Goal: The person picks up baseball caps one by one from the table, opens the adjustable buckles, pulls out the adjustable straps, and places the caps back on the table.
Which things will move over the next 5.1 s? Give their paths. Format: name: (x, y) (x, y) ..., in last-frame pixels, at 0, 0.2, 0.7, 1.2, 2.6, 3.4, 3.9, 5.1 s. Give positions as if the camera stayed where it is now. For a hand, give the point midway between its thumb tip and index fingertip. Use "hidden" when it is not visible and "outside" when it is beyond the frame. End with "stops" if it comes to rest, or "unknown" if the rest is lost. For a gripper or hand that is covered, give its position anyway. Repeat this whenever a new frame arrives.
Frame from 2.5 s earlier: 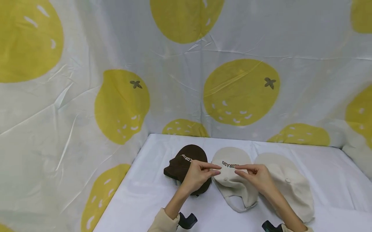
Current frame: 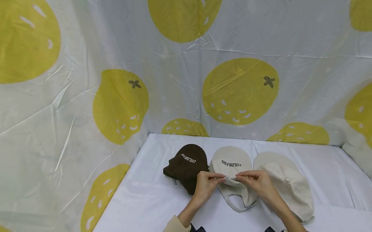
cream COLORADO baseball cap: (232, 177) (233, 177) (234, 181) (237, 189) (233, 184) (221, 172) stops
left hand: (222, 179) (223, 177) (223, 173) (226, 167) (218, 160) (203, 151) (198, 149) (201, 151)
right hand: (234, 179) (234, 178) (237, 175) (241, 169) (240, 167) (241, 179) (242, 180) (247, 187)

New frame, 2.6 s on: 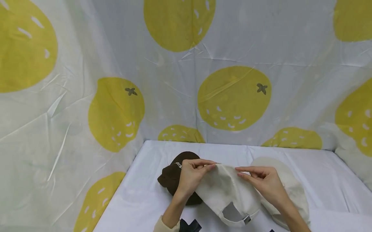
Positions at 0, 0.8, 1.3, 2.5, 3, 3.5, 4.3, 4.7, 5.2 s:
cream COLORADO baseball cap: (228, 190) (216, 178) (214, 174) (214, 177) (216, 178) (223, 182) (221, 180) (225, 179) (225, 178)
left hand: (213, 166) (198, 157) (193, 155) (196, 157) (200, 160) (205, 163) (207, 167) (224, 183) (229, 184)
right hand: (235, 172) (236, 184) (237, 186) (241, 193) (246, 186) (253, 178) (237, 180) (235, 182) (233, 184)

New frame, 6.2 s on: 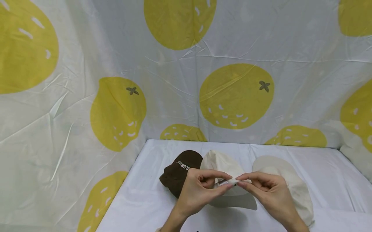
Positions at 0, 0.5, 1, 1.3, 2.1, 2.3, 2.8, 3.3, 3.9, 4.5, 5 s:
cream COLORADO baseball cap: (227, 179) (227, 178) (228, 179) (228, 179) (233, 184) stops
left hand: (228, 184) (228, 185) (230, 184) (230, 184) (228, 179) (227, 177) (227, 178) (231, 180) (225, 173) stops
right hand: (237, 184) (236, 183) (237, 185) (237, 185) (235, 185) (233, 184) (233, 184) (233, 184) (230, 185) (229, 187) (229, 188)

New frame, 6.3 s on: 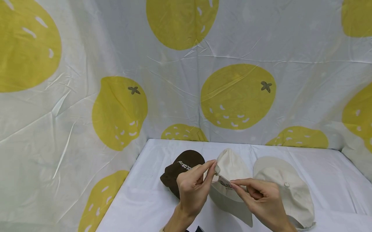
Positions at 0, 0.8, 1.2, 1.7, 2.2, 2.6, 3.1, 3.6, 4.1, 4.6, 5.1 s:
left hand: (212, 164) (187, 152) (182, 151) (187, 153) (187, 153) (187, 153) (195, 156) (213, 162) (222, 167) (224, 169) (220, 165)
right hand: (228, 188) (231, 186) (230, 184) (234, 184) (235, 183) (238, 179) (242, 174) (244, 171) (245, 171) (244, 171) (242, 174)

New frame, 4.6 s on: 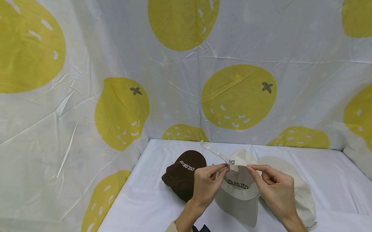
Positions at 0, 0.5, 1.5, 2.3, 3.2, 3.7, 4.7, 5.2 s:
left hand: (225, 168) (221, 164) (222, 167) (230, 175) (235, 179) (237, 185) (234, 192) (224, 186)
right hand: (244, 170) (242, 173) (240, 175) (240, 178) (244, 179) (249, 176) (254, 171) (257, 169)

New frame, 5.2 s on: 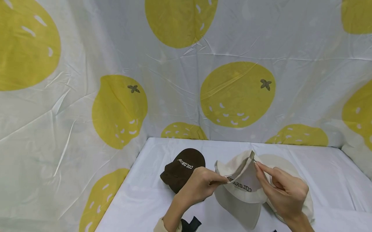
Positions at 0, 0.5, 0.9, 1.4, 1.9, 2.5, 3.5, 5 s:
cream COLORADO baseball cap: (242, 185) (238, 184) (237, 183) (235, 182) (229, 181) (224, 183) (224, 191) (239, 200)
left hand: (223, 184) (215, 182) (212, 185) (215, 193) (207, 169) (204, 162) (208, 166) (222, 173)
right hand: (256, 167) (256, 166) (257, 163) (250, 171) (240, 185) (235, 205) (235, 216) (235, 175)

